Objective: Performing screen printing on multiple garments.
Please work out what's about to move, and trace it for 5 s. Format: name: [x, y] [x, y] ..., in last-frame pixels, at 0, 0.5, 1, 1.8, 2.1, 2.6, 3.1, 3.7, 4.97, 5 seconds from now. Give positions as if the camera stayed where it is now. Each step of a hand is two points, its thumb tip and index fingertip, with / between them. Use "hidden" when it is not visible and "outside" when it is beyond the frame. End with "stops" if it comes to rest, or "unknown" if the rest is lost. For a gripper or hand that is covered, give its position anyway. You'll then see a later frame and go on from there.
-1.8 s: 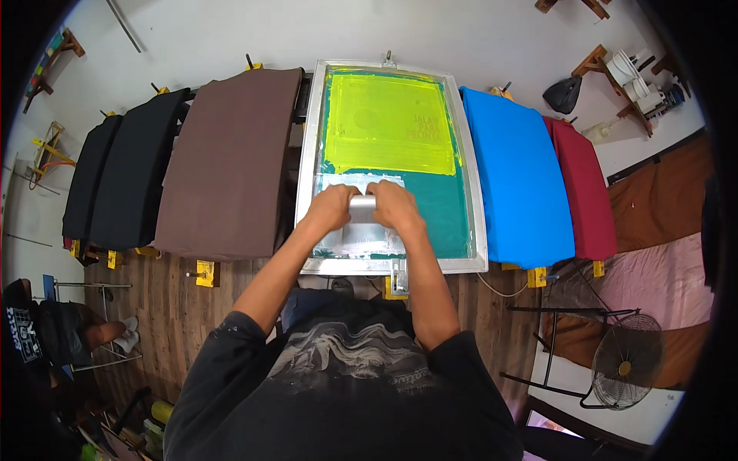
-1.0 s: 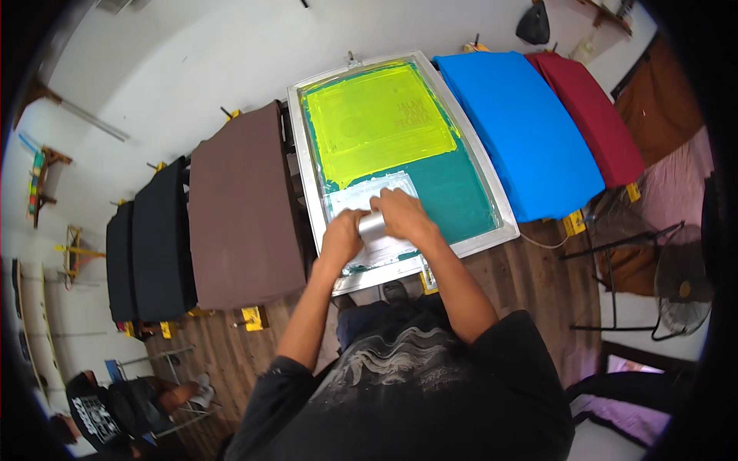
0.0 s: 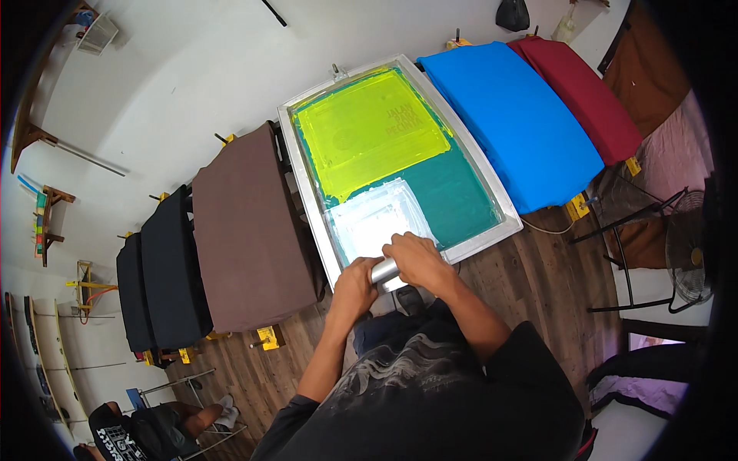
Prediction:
aluminum-handled squeegee: [384, 271] [374, 246] [363, 218] [373, 222] [392, 263] [378, 226] [383, 242] [404, 253] [379, 208] [379, 210]
left hand: [369, 285]/[379, 261] [362, 258]/[371, 237] [358, 234]/[359, 217] [361, 237]/[369, 220] [378, 274]/[387, 256] [363, 235]/[372, 218] [369, 254]/[377, 234] [385, 266]/[391, 254] [362, 226]/[370, 211] [362, 226]/[370, 210]
right hand: [404, 261]/[391, 254] [395, 240]/[385, 233] [385, 219]/[375, 213] [393, 222]/[382, 213] [411, 261]/[399, 251] [398, 223]/[383, 212] [402, 234]/[388, 227] [421, 253]/[408, 243] [397, 210]/[385, 203] [398, 211]/[387, 205]

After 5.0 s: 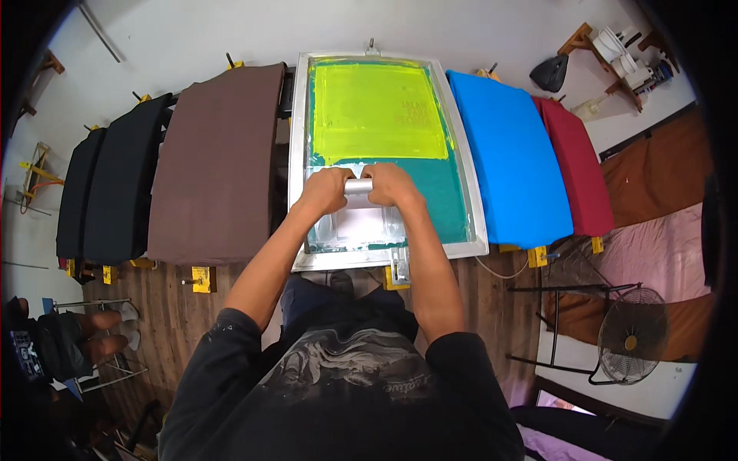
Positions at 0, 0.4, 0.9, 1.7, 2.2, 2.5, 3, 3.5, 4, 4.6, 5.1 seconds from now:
aluminum-handled squeegee: [359, 187] [365, 243] [361, 204] [361, 209] [362, 201] [362, 224] [360, 190] [360, 190] [368, 237] stops
left hand: [337, 196]/[350, 183] [345, 249]/[357, 234] [338, 210]/[350, 197] [339, 216]/[349, 204] [340, 211]/[348, 203] [343, 225]/[352, 213] [338, 198]/[348, 192] [338, 198]/[347, 191] [344, 244]/[359, 226] stops
right hand: [377, 194]/[367, 185] [385, 246]/[374, 233] [379, 207]/[367, 195] [378, 212]/[369, 200] [382, 207]/[369, 198] [381, 227]/[369, 212] [381, 197]/[367, 184] [378, 195]/[368, 185] [385, 245]/[374, 220] [412, 277]/[399, 285] [407, 275]/[401, 287]

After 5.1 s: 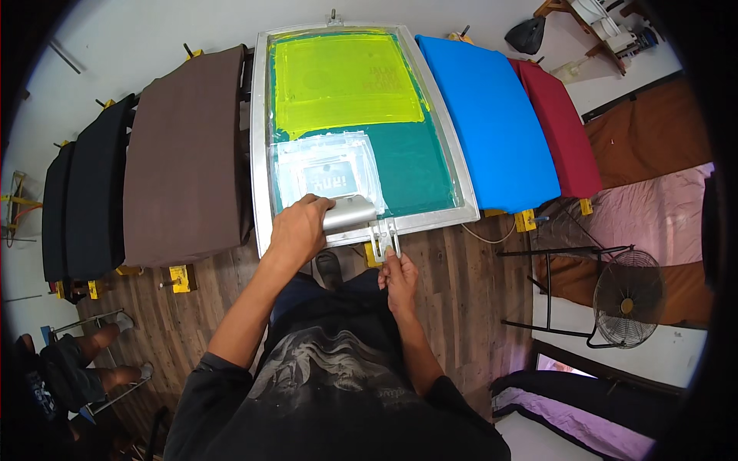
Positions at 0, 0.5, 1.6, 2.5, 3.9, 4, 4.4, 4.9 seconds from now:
aluminum-handled squeegee: [343, 212] [342, 213] [343, 213] [336, 183] [327, 158] [329, 168] [338, 209] [336, 206]
left hand: [314, 226]/[329, 204] [314, 228]/[326, 204] [318, 224]/[331, 205] [314, 197]/[320, 187] [304, 168]/[316, 159] [304, 175]/[318, 165] [320, 212]/[329, 198] [316, 213]/[326, 196]
right hand: [389, 250]/[385, 263] [389, 249]/[384, 263] [393, 253]/[382, 263] [356, 189]/[346, 180] [347, 165]/[336, 154] [351, 171]/[338, 161] [358, 210]/[345, 196] [358, 210]/[346, 196]

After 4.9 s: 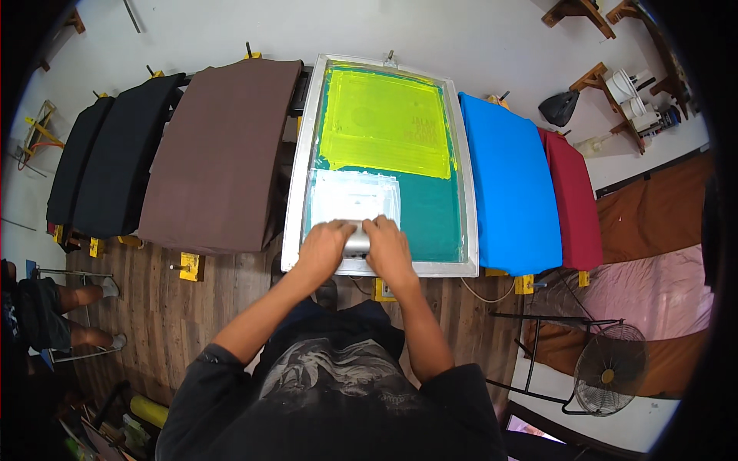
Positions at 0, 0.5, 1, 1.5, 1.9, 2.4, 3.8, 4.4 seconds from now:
aluminum-handled squeegee: [357, 237] [358, 215] [360, 217] [358, 243] [358, 238] [360, 199] [365, 233] [361, 257]
left hand: [338, 240]/[350, 227] [335, 216]/[351, 205] [340, 215]/[353, 208] [341, 243]/[353, 234] [341, 238]/[350, 228] [337, 205]/[349, 198] [341, 243]/[349, 236] [338, 263]/[354, 247]
right hand: [376, 246]/[368, 231] [375, 220]/[367, 207] [378, 218]/[368, 206] [377, 248]/[366, 235] [375, 246]/[366, 229] [376, 210]/[367, 197] [381, 241]/[373, 231] [376, 261]/[368, 248]

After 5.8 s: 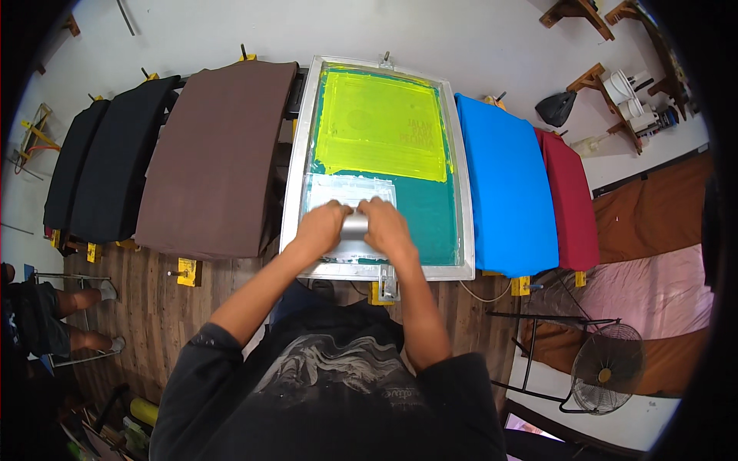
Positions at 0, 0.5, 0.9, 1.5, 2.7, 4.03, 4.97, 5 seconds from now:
aluminum-handled squeegee: [354, 225] [359, 206] [359, 230] [359, 223] [355, 252] stops
left hand: [336, 223]/[349, 213] [336, 210]/[346, 203] [335, 236]/[345, 228] [339, 223]/[349, 214] [333, 255]/[345, 244] [331, 269]/[344, 246] [333, 264]/[345, 248] [333, 264]/[346, 248]
right hand: [371, 229]/[362, 213] [377, 213]/[367, 200] [373, 237]/[365, 224] [374, 228]/[365, 212] [370, 256]/[364, 243] [386, 292]/[378, 302] [383, 304]/[389, 308] [381, 310]/[393, 310]

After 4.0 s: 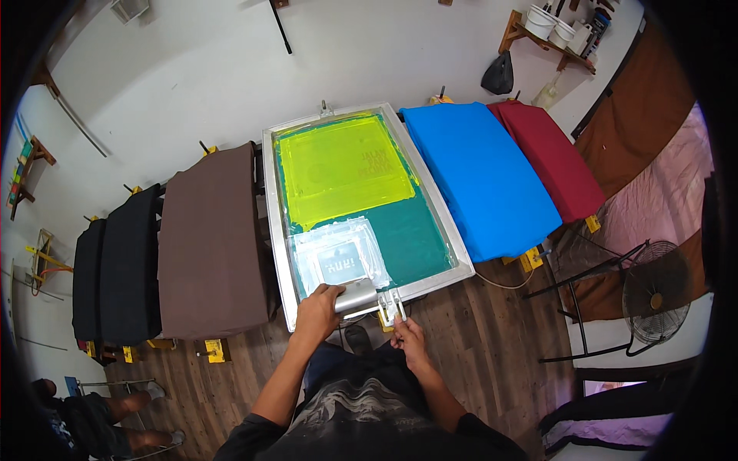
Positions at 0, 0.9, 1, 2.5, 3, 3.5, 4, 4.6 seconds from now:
aluminum-handled squeegee: [349, 295] [353, 294] [354, 295] [341, 277] [357, 253] [334, 250] [324, 285] [349, 283]
left hand: [337, 313]/[341, 289] [336, 308]/[343, 290] [337, 307]/[344, 290] [327, 289]/[331, 280] [340, 266]/[347, 254] [329, 260]/[335, 250] [312, 294]/[323, 273] [336, 288]/[343, 271]
right hand: [397, 317]/[394, 328] [397, 329]/[406, 330] [397, 335]/[410, 331] [358, 276]/[349, 269] [374, 257]/[365, 248] [356, 258]/[351, 248] [343, 284]/[331, 270] [366, 287]/[349, 273]

